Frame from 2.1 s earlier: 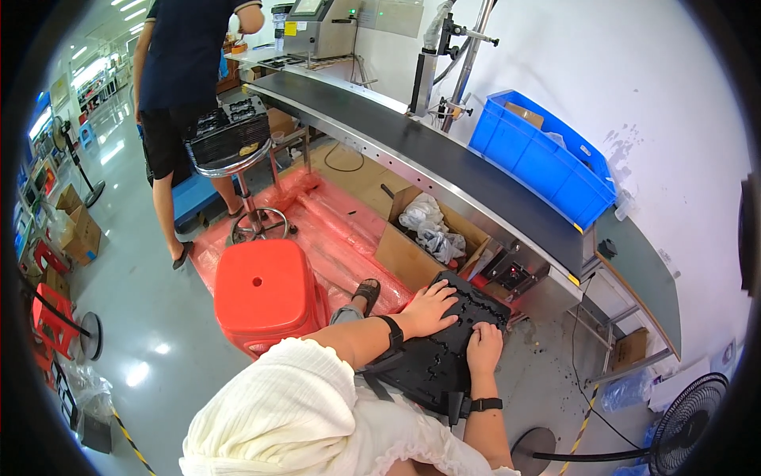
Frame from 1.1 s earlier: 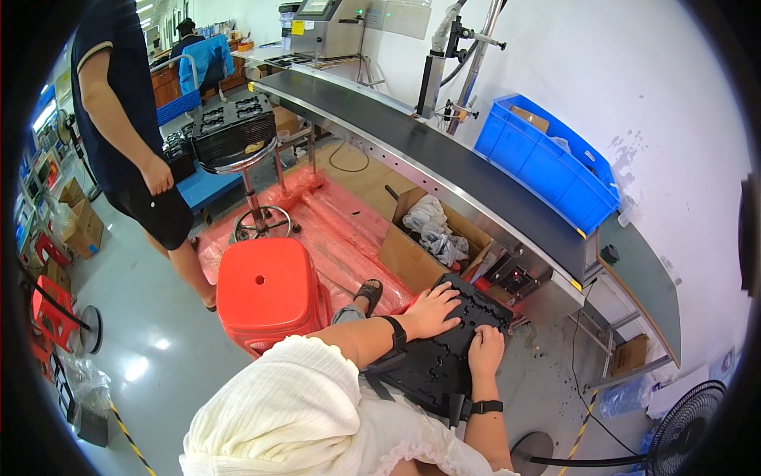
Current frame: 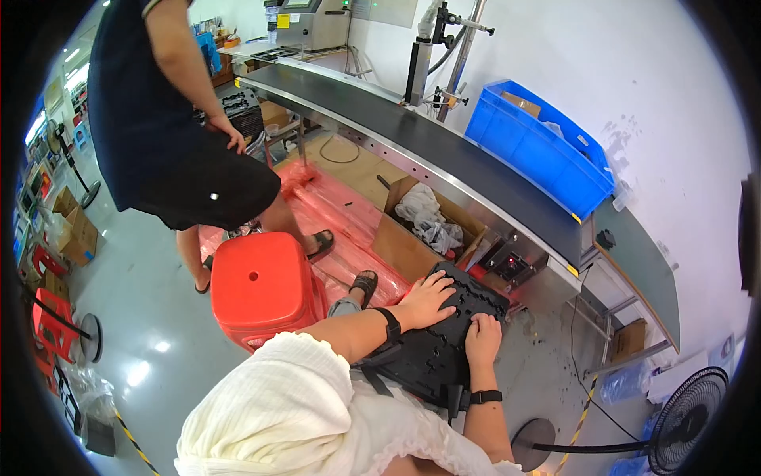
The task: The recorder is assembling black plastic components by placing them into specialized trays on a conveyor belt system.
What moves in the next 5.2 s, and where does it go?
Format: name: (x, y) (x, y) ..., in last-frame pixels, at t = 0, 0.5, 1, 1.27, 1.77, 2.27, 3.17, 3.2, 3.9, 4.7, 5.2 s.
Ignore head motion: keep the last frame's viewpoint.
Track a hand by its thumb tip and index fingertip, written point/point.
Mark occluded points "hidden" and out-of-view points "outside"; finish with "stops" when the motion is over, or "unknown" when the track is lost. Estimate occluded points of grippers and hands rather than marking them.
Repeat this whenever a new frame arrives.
left hand: (452, 311)/(452, 289) (447, 309)/(449, 286) (446, 309)/(452, 295) (447, 309)/(455, 294) (447, 311)/(454, 301) (447, 311)/(442, 301) (447, 310)/(451, 289) (447, 310)/(452, 287) unknown
right hand: (475, 323)/(474, 320) (472, 322)/(472, 317) (469, 319)/(470, 316) (463, 318)/(468, 313) stops

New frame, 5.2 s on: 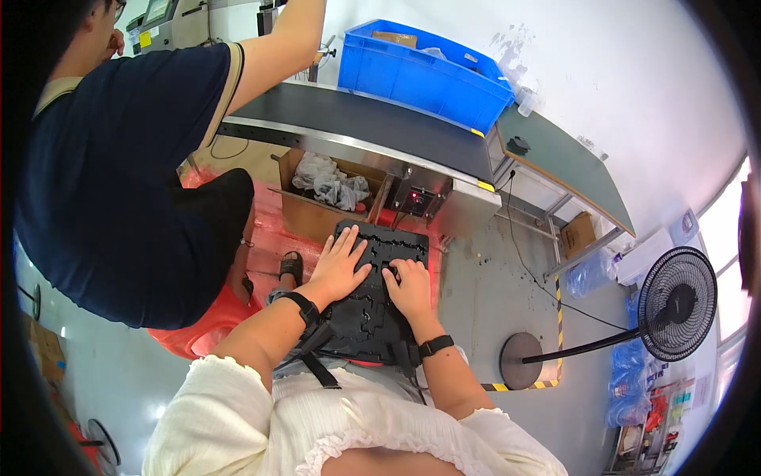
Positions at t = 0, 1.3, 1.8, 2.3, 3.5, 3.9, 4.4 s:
right hand: (385, 272)/(392, 267) (472, 292)/(414, 254) (611, 463)/(571, 474) (626, 440)/(583, 456) (633, 443)/(597, 464) (642, 414)/(607, 436) (399, 268)/(417, 247)

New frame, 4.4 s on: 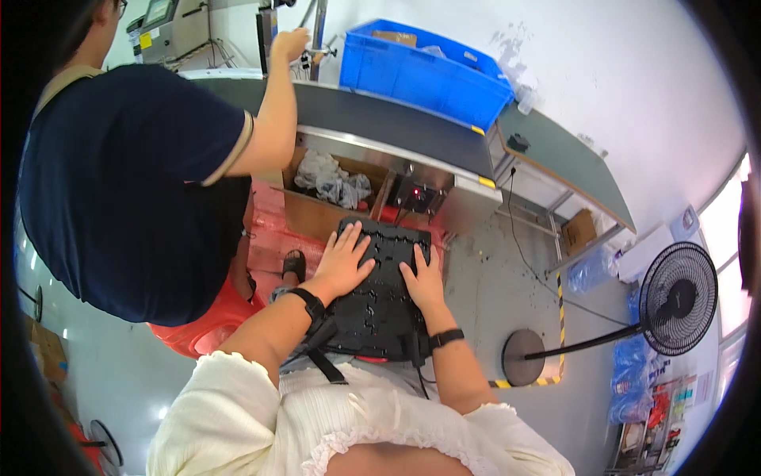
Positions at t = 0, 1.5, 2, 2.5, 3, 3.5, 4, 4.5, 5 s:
right hand: (401, 264)/(418, 243) (416, 263)/(421, 262) (416, 264)/(431, 260) (464, 355)/(517, 215) (418, 414)/(409, 375) (383, 272)/(403, 251) stops

